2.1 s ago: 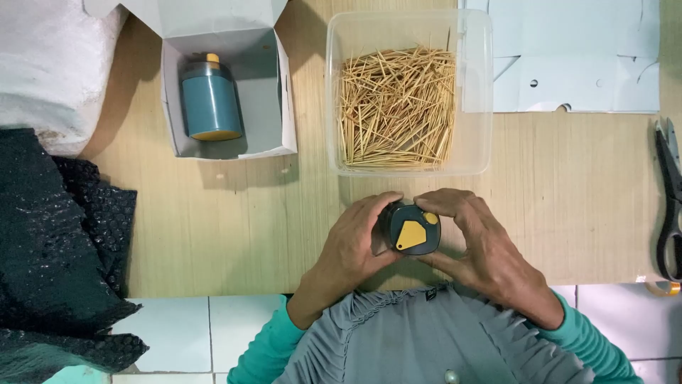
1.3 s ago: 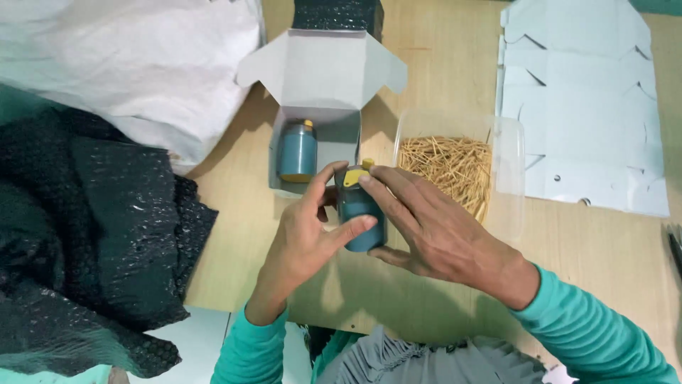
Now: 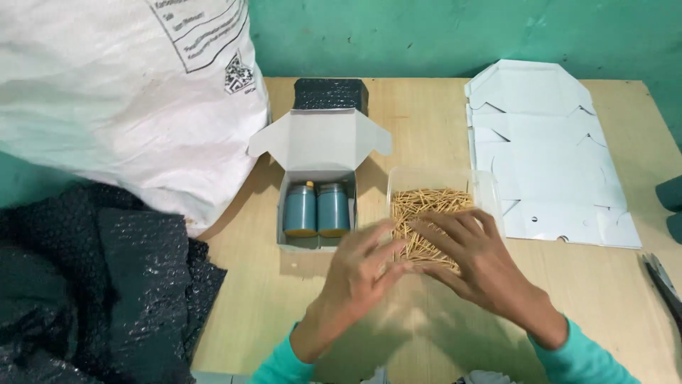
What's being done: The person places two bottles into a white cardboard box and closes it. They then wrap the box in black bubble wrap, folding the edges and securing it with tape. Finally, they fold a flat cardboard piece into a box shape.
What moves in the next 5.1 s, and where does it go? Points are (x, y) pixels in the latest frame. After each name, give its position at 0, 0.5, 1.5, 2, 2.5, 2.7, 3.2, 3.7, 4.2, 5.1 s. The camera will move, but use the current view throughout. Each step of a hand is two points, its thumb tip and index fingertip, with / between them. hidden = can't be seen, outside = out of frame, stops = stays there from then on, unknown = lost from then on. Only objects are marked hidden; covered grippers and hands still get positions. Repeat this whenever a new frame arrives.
teal bottle with yellow cap: (332, 209) (332, 209) (332, 209) (331, 247) (411, 296) (425, 295) (419, 292) hidden hidden hidden
white cardboard box: (319, 194) (319, 194) (325, 194) (328, 235) (414, 277) (430, 275) (410, 272) (409, 267) (411, 272) (450, 268)
clear plastic tub of toothpicks: (439, 213) (440, 191) (440, 149) stops
left hand: (410, 262)/(404, 239) (434, 231)/(428, 228) (305, 180)/(286, 163) (281, 227)/(290, 204) (379, 230)/(398, 212) (415, 232)/(416, 212) (406, 325)/(403, 297) (398, 328)/(387, 288) (347, 282)/(348, 253) outside
right hand: (419, 268)/(410, 221) (487, 237)/(472, 232) (382, 203)/(381, 188) (395, 213)/(385, 210) (488, 332)/(484, 317) (510, 330)/(506, 331) (443, 323)/(435, 319) (415, 312)/(397, 302) (432, 318)/(413, 315) (489, 229)/(457, 226)

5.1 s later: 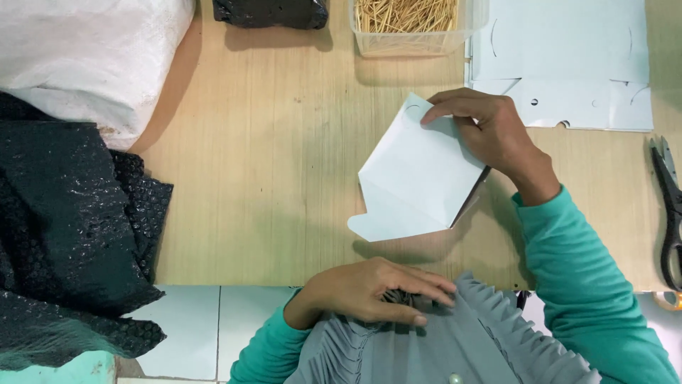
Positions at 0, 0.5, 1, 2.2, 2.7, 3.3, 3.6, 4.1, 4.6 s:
white cardboard box: (422, 171) (435, 168) (443, 172) (439, 159) (438, 150) (444, 151) (436, 158) (423, 123) (312, 111)
left hand: (423, 322)/(453, 308) (395, 161)/(408, 146) (403, 184)/(411, 161) (416, 208)/(436, 187) (409, 199)/(440, 191) (416, 209)/(406, 172) (432, 233)/(426, 166) (388, 176)/(408, 134) (291, 167)/(304, 135)
right hand: (469, 122)/(430, 120) (441, 251)/(429, 247) (427, 247)/(448, 267) (464, 218)/(507, 214) (456, 206)/(457, 196) (473, 200)/(479, 163) (460, 200)/(462, 161) (447, 172)/(446, 143) (354, 154)/(338, 128)

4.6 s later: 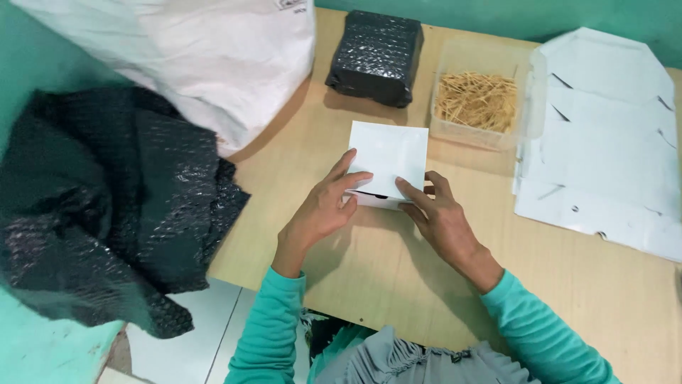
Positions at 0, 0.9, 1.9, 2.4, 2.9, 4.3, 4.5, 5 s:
white cardboard box: (387, 163) (316, 165) (316, 165) (316, 165) hidden (321, 127) (322, 127) (242, 125)
black bubble wrap sheet: (64, 219) (22, 255) outside (218, 248) (449, 227) (458, 226) (462, 223) (453, 227)
left hand: (352, 203)/(371, 180) (90, 256)/(57, 259) outside (135, 227)/(151, 215) (273, 169)/(281, 156) (329, 145)/(324, 150) (335, 145)/(321, 140) (228, 149)/(200, 115)
right hand: (406, 206)/(399, 182) (200, 234)/(180, 215) (150, 252)/(187, 207) (495, 156)/(493, 145) (620, 198)/(623, 198) (398, 177)/(389, 158) (398, 178)/(388, 155) (374, 193)/(369, 161)

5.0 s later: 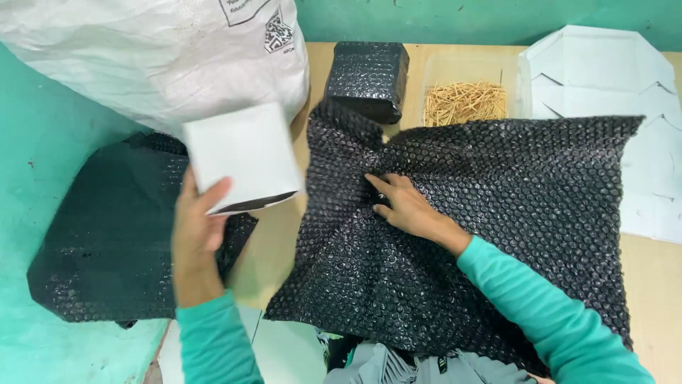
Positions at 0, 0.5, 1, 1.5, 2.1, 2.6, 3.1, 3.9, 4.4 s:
white cardboard box: (242, 158) (421, 230) (463, 235) (463, 234) (461, 231) (459, 229) (456, 230) (457, 218) (450, 198)
black bubble wrap sheet: (458, 235) (481, 255) (481, 255) (464, 237) (465, 235) (460, 238) (457, 239) (459, 218) (450, 240)
left hand: (233, 180)/(207, 152) (397, 243)/(370, 186) (447, 241)/(416, 209) (399, 193)/(389, 173) (410, 132)/(395, 90) (414, 342)/(442, 309) (387, 344)/(433, 319) (429, 253)/(432, 260) (429, 228)/(425, 229)
right hand: (377, 208)/(370, 178) (479, 195)/(452, 193) (477, 237)/(498, 209) (479, 236)/(491, 198) (459, 288)/(456, 244) (456, 281)/(453, 242) (452, 278)/(451, 240) (465, 310)/(463, 248) (482, 252)/(481, 245)

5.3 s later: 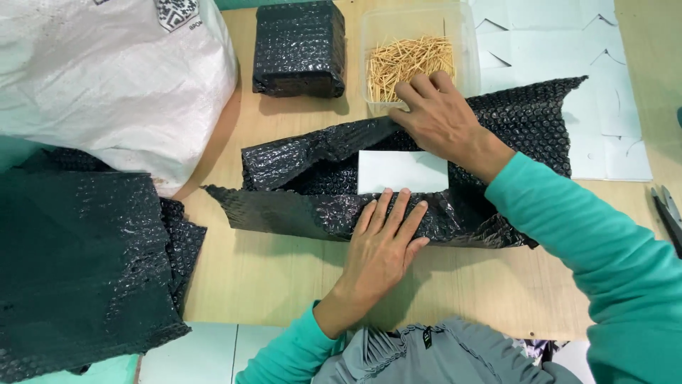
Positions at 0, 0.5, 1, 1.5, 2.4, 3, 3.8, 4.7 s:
black bubble wrap sheet: (403, 201) (402, 191) (409, 196) (413, 195) (430, 192) (420, 192) (415, 199) (404, 200)
left hand: (428, 242)/(424, 203) (425, 236)/(420, 209) (372, 207)/(370, 206) (210, 187)/(185, 162) (458, 224)/(454, 171) (462, 236)/(463, 193) (453, 230)/(471, 189) (455, 231)/(453, 209)
right hand: (405, 117)/(399, 114) (400, 175)/(406, 180) (405, 195)/(401, 197) (406, 198)/(401, 198) (451, 240)/(457, 206) (485, 223)/(488, 222) (499, 223)/(493, 218) (532, 204)/(574, 194)

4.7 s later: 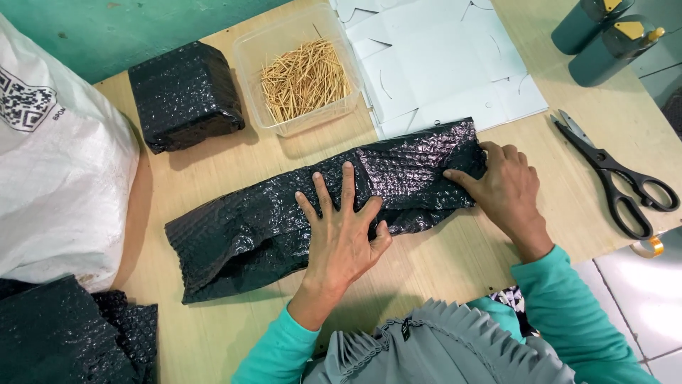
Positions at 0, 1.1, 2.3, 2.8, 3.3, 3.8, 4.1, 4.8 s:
black bubble wrap sheet: (332, 211) (321, 219) (333, 208) stops
left hand: (381, 228)/(375, 205) (379, 230)/(371, 211) (380, 230)/(380, 197) (379, 230)/(379, 195) (378, 232)/(378, 183) (379, 232)/(379, 190) (382, 231)/(377, 216) (380, 229)/(373, 218)
right hand: (450, 171)/(485, 148) (423, 165)/(439, 156) (410, 244)/(406, 234) (394, 214)/(387, 203) (394, 203)/(391, 191) (401, 217)/(385, 209) (400, 212)/(394, 207) (392, 212)/(392, 209)

